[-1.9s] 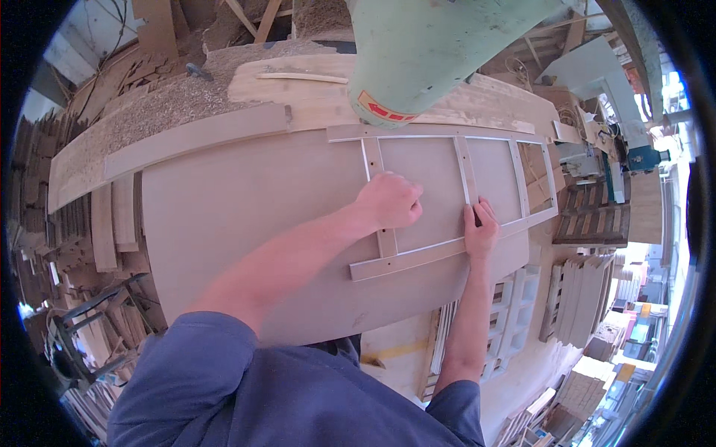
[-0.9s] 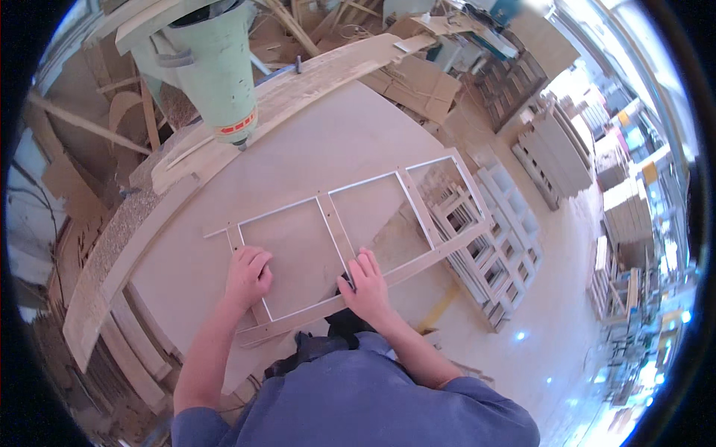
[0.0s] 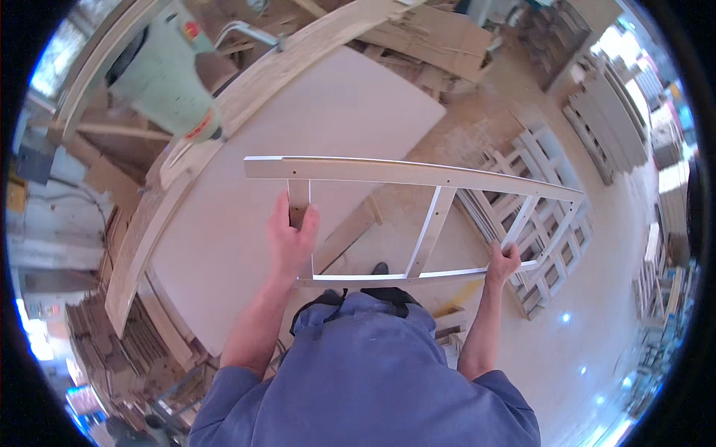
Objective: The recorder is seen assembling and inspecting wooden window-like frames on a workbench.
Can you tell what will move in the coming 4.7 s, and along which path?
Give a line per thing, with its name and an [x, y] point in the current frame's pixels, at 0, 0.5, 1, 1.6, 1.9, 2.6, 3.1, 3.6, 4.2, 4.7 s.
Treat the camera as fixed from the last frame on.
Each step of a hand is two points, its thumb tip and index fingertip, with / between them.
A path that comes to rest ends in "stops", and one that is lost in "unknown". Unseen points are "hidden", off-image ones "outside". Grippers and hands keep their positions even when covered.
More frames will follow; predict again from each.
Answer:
ladder-like wooden frame: [461, 229] [486, 258] [471, 255] [504, 221] stops
ladder-like wooden frame: hidden hidden outside outside outside outside outside [528, 429] [437, 205] [241, 247]
left hand: [313, 209]/[303, 196] [406, 160]/[398, 157] [444, 174]/[441, 169] [454, 199]/[452, 198] [429, 214]/[428, 217] [406, 259]/[404, 259] [420, 284]/[422, 281] [410, 380]/[430, 388] [375, 258]/[367, 205] [205, 309]/[216, 287]
right hand: [495, 242]/[502, 258] [517, 290]/[516, 307] [493, 283]/[494, 289] [491, 276]/[485, 281] [452, 314]/[443, 320] outside outside [534, 436]/[537, 435] [376, 174]/[402, 181] [297, 268]/[293, 261]

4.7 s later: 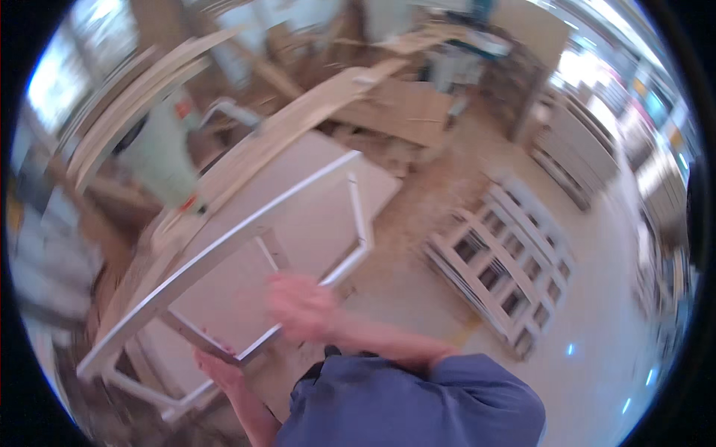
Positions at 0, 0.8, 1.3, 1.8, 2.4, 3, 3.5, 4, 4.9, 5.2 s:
ladder-like wooden frame: [229, 293] [179, 349] [161, 337] [154, 333] [158, 302] [163, 296] [158, 309] [163, 294] [177, 291] [185, 295]
left hand: [192, 349]/[203, 331] [178, 372]/[185, 377] [167, 360]/[168, 367] [186, 315]/[187, 308] [199, 296]/[199, 294] [203, 284]/[205, 282] [197, 294]/[199, 291] [206, 281]/[207, 280] [228, 253]/[227, 256] [231, 250]/[231, 250]
right hand: [277, 314]/[273, 307] [266, 280]/[263, 269] [226, 265]/[224, 256] [227, 266]/[226, 258] [232, 257]/[230, 249] [239, 246]/[237, 240] [233, 259]/[231, 251] [241, 245]/[240, 238] [222, 292]/[223, 285] [226, 286]/[227, 281]

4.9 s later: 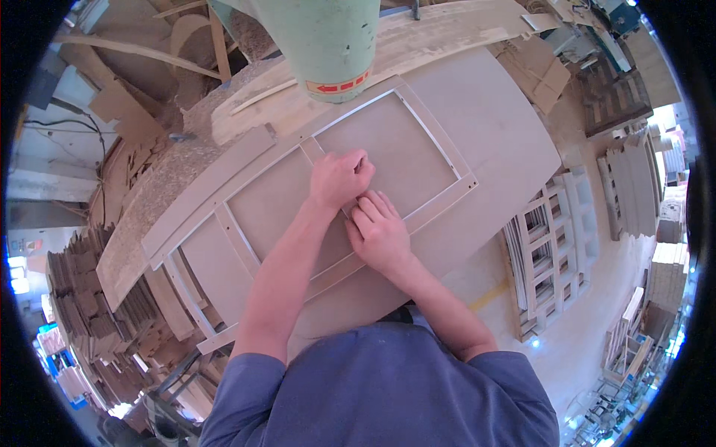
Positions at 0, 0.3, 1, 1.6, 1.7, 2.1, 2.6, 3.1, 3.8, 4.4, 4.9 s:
ladder-like wooden frame: [282, 218] [290, 217] [294, 216] [298, 217] [300, 216] [309, 214] [308, 213] [303, 216] [302, 216] [297, 218] [294, 223]
left hand: [365, 162]/[361, 166] [370, 159]/[368, 158] [280, 237]/[279, 238] [286, 229]/[282, 233] [287, 228]/[282, 233] [292, 224]/[289, 228] [301, 215]/[297, 217] [297, 207]/[297, 206] [222, 281]/[221, 280] [221, 279]/[220, 279] [227, 278]/[225, 275]
right hand: [351, 222]/[354, 212] [357, 214]/[360, 205] [360, 212]/[370, 209] [368, 207]/[377, 202] [369, 206]/[377, 202] [375, 203]/[384, 200] [307, 262]/[314, 261] [276, 265]/[281, 254] [277, 262]/[283, 255] [283, 260]/[289, 254] [290, 258]/[296, 250]

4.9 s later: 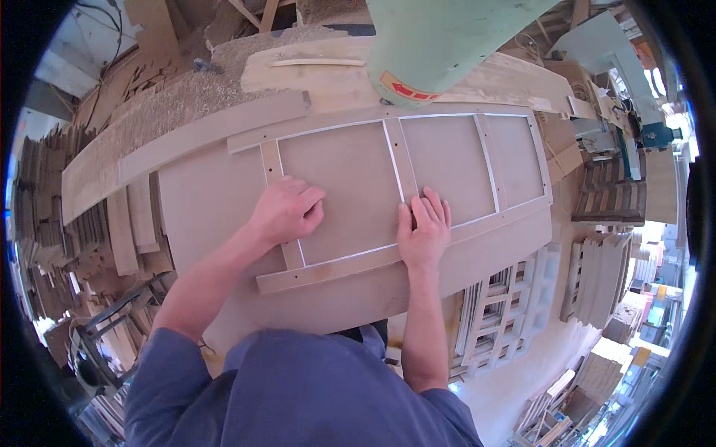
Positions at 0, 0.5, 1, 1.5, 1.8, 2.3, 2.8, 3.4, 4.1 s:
ladder-like wooden frame: [442, 173] [442, 172] [447, 166] [447, 171] [451, 171] [454, 172] [416, 169] [403, 285] [410, 364]
left hand: [316, 203]/[317, 200] [319, 202]/[319, 201] [326, 199]/[321, 198] [334, 199]/[328, 197] [341, 200]/[336, 195] [341, 197]/[335, 196] [301, 197]/[305, 194] [234, 254]/[223, 228] [362, 336]/[372, 305]
right hand: [405, 207]/[412, 201] [407, 204]/[413, 203] [412, 203]/[418, 205] [418, 202]/[423, 204] [423, 200]/[429, 207] [423, 200]/[428, 203] [383, 208]/[395, 199] [443, 320]/[461, 318] [423, 381]/[418, 388]

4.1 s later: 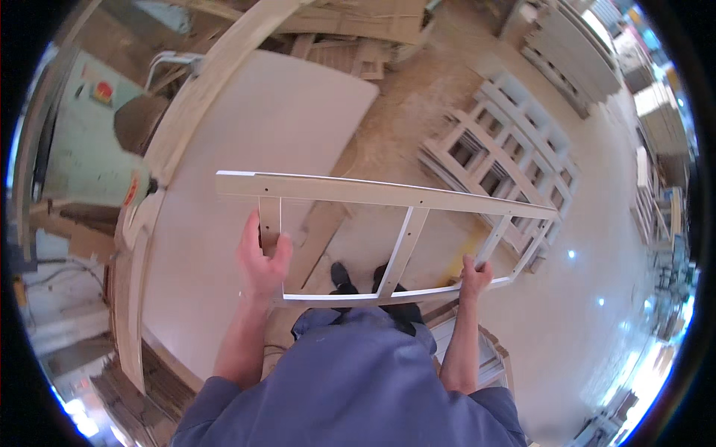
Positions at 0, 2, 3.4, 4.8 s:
ladder-like wooden frame: [431, 248] [496, 184] stops
ladder-like wooden frame: hidden hidden [493, 426] outside
left hand: [280, 237]/[258, 207] [446, 145]/[438, 133] [383, 184]/[379, 185] [416, 245]/[415, 248]
right hand: [466, 256]/[470, 266] [502, 211]/[509, 219] [444, 326]/[436, 332] [431, 436]/[434, 439]

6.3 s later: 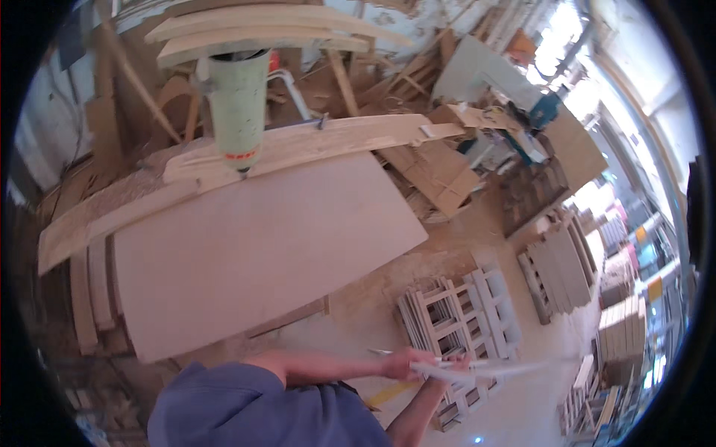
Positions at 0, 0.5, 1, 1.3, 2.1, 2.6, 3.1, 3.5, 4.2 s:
ladder-like wooden frame: [470, 372] [396, 316] [260, 326] [174, 336] [144, 332] [139, 322] [125, 287] [135, 290] [122, 292]
left hand: [418, 368]/[435, 357] [338, 351]/[347, 336] [226, 384]/[229, 369] [163, 379]/[166, 368] [133, 366]/[135, 359] [131, 355]/[135, 346] [120, 336]/[126, 328] [116, 355]/[131, 356] [165, 265]/[166, 263]
right hand: [468, 347]/[460, 346] [462, 325]/[474, 319] [414, 316]/[438, 302] [362, 310]/[369, 297] [273, 302]/[280, 279] [268, 281]/[267, 267] [243, 243]/[241, 232] [232, 241]/[230, 231] [221, 249]/[220, 236]

